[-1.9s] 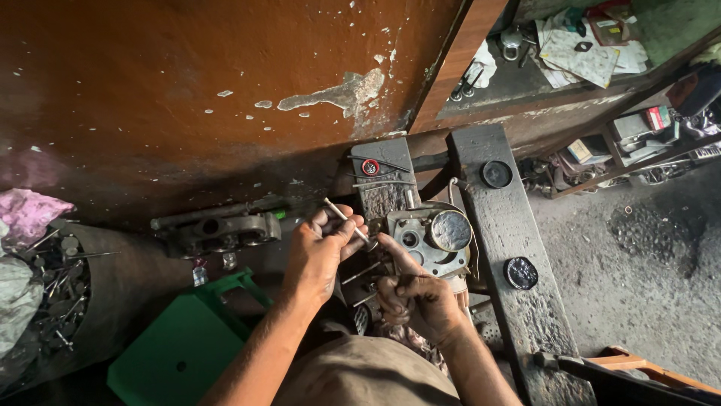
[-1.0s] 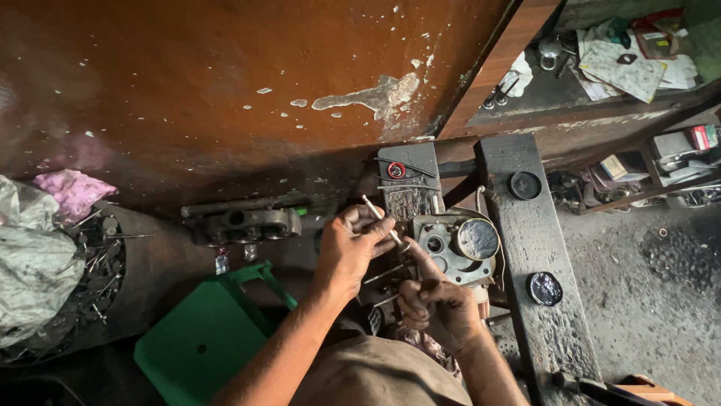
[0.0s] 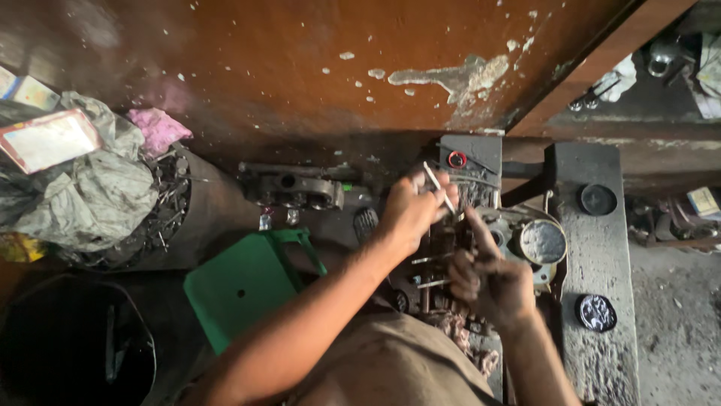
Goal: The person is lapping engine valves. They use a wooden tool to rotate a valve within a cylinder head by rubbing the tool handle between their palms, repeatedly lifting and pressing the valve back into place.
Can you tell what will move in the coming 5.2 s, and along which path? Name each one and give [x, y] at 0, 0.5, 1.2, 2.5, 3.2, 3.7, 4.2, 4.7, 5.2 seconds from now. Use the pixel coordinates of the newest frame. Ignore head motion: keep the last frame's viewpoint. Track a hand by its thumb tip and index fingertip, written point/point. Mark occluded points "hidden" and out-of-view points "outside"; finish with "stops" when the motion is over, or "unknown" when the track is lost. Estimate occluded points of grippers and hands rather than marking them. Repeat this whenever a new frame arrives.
steel engine valve: [442, 189] [436, 169] [407, 190] [479, 259] [499, 252] [510, 247] [504, 247] [489, 242] [489, 242]
left hand: [442, 191]/[447, 180] [443, 170]/[442, 161] [423, 186]/[410, 187] [495, 272]/[499, 260] [484, 288]/[504, 255] [361, 269]/[356, 253] [361, 271]/[356, 257] [371, 281]/[368, 267] [352, 302]/[349, 285]
right hand: [482, 264]/[464, 210] [475, 244]/[460, 187] [519, 315]/[493, 284] [507, 345]/[495, 327] [542, 280]/[561, 270] [506, 262]/[521, 248] [499, 273]/[507, 250] [553, 323]/[564, 295] [473, 392]/[486, 374]

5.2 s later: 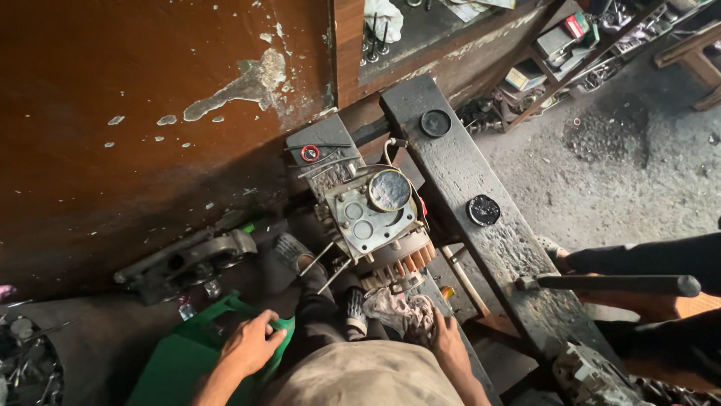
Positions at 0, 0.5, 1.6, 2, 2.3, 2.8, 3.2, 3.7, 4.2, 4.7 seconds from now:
dirty pinkish rag: [401, 311] [397, 305] [343, 282] [349, 254] [346, 262] [349, 274] [353, 273] [352, 275] [350, 277] [353, 322]
left hand: [283, 334]/[274, 320] [280, 340]/[270, 328] [335, 287]/[340, 279] [332, 268]/[330, 257] [321, 262]/[309, 249] [314, 264]/[308, 271] [313, 264]/[306, 268] [316, 264]/[309, 266] [328, 276]/[317, 252] [346, 315]/[326, 323]
right hand: [435, 329]/[437, 307] [411, 313]/[424, 314] [359, 285]/[349, 266] [374, 252]/[355, 245] [361, 230]/[353, 211] [382, 238]/[370, 221] [376, 251]/[365, 236] [380, 245]/[355, 230] [373, 290]/[344, 267] [360, 331]/[356, 313]

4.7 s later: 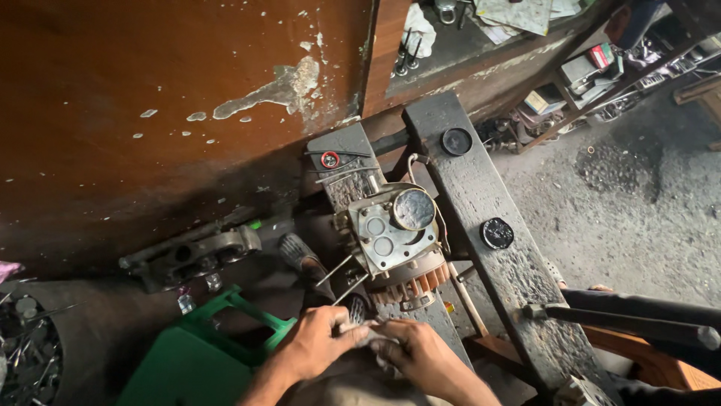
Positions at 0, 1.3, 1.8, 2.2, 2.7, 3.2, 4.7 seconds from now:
wooden valve lapping stick: hidden [451, 329] [432, 329] [433, 353] [482, 361] [479, 321] [413, 218]
dirty pinkish rag: [374, 339] [370, 327] [413, 328] [412, 334] [411, 316] [393, 310] [393, 310]
left hand: [365, 331]/[344, 336] [377, 329]/[377, 324] [428, 346]/[432, 311] [427, 338]/[432, 324] [440, 355]/[447, 297] [363, 281]/[343, 257] [362, 295]/[341, 264]
right hand: [378, 349]/[374, 330] [458, 344]/[457, 323] [425, 340]/[419, 312] [438, 335]/[426, 344] [468, 340]/[457, 334] [484, 304]/[471, 287] [383, 228]/[386, 219]

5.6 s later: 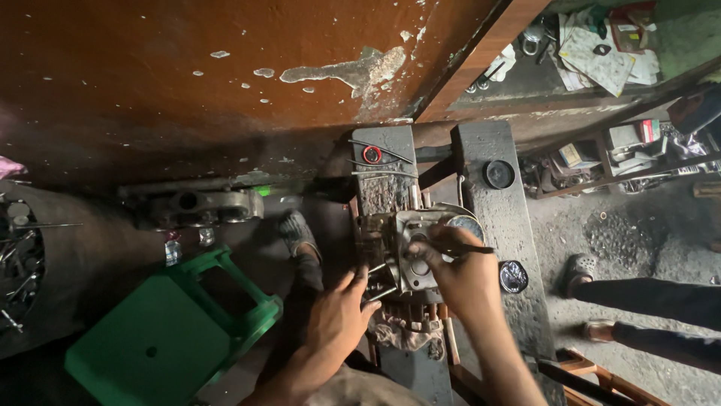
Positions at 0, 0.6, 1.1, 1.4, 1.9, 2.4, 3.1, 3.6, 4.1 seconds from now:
steel engine valve: [417, 246] [415, 244] [423, 250] [423, 251] [423, 253] [422, 251] [417, 264] stops
wooden valve lapping stick: [454, 246] [446, 243] [459, 251] [456, 253] [451, 256] [465, 252] [452, 276] [451, 282] [452, 270]
left hand: [378, 305]/[362, 266] [413, 278]/[391, 225] [533, 276]/[500, 196] [524, 218]/[498, 151] [524, 237]/[512, 191] [512, 329]/[493, 261] [358, 182]/[364, 155] [358, 181]/[369, 160] [358, 180]/[368, 161]
right hand: [419, 239]/[438, 220] [535, 181]/[476, 201] [543, 204]/[512, 191] [511, 238]/[492, 217] [534, 223]/[524, 200] [547, 177]/[543, 163] [472, 291]/[511, 274] [469, 296]/[490, 280] [471, 284]/[488, 267]

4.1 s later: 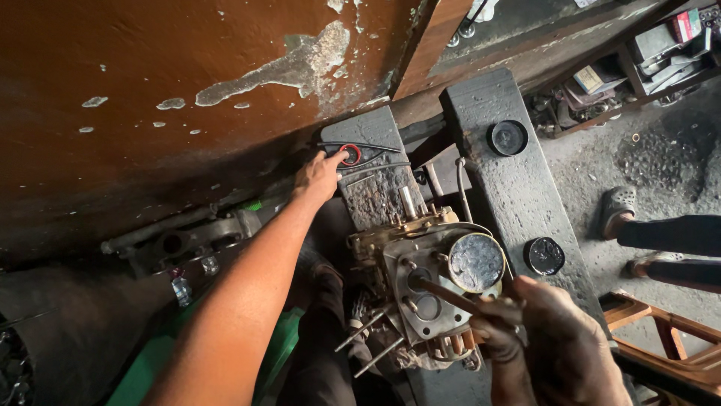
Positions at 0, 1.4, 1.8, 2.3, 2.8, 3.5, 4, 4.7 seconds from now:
left hand: [338, 178]/[344, 153] [364, 306]/[387, 272] [408, 365]/[429, 355] [433, 364]/[459, 335] [403, 353]/[411, 326] [547, 178]/[517, 94] [461, 137]/[442, 46] [498, 235]/[452, 115]
right hand: [487, 320]/[505, 288] [487, 293]/[493, 269] [475, 300]/[501, 257] [480, 298]/[510, 257] [475, 298]/[496, 258] [546, 226]/[479, 183] [504, 260]/[460, 206] [478, 233]/[480, 182]

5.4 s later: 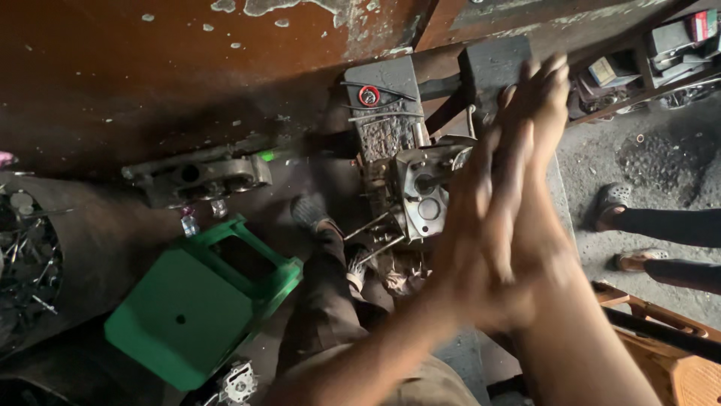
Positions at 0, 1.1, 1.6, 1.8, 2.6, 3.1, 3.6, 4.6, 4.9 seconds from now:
wooden valve lapping stick: [446, 182] hidden hidden [445, 187] [462, 180] [460, 172] [451, 173] [447, 185] [447, 185]
left hand: [545, 218]/[494, 129] [451, 76]/[443, 28] [479, 67]/[450, 3] [504, 131]/[478, 73] [342, 198]/[323, 171] [387, 226]/[367, 198] [393, 235]/[376, 203] [467, 239]/[448, 196] [464, 238]/[447, 193]
right hand: [557, 74]/[520, 74] [505, 115]/[481, 88] [490, 164]/[468, 126] [577, 61]/[557, 51] [507, 178]/[497, 144] [484, 178]/[462, 158] [460, 169]/[450, 159] [549, 206]/[523, 197] [542, 200]/[521, 190]

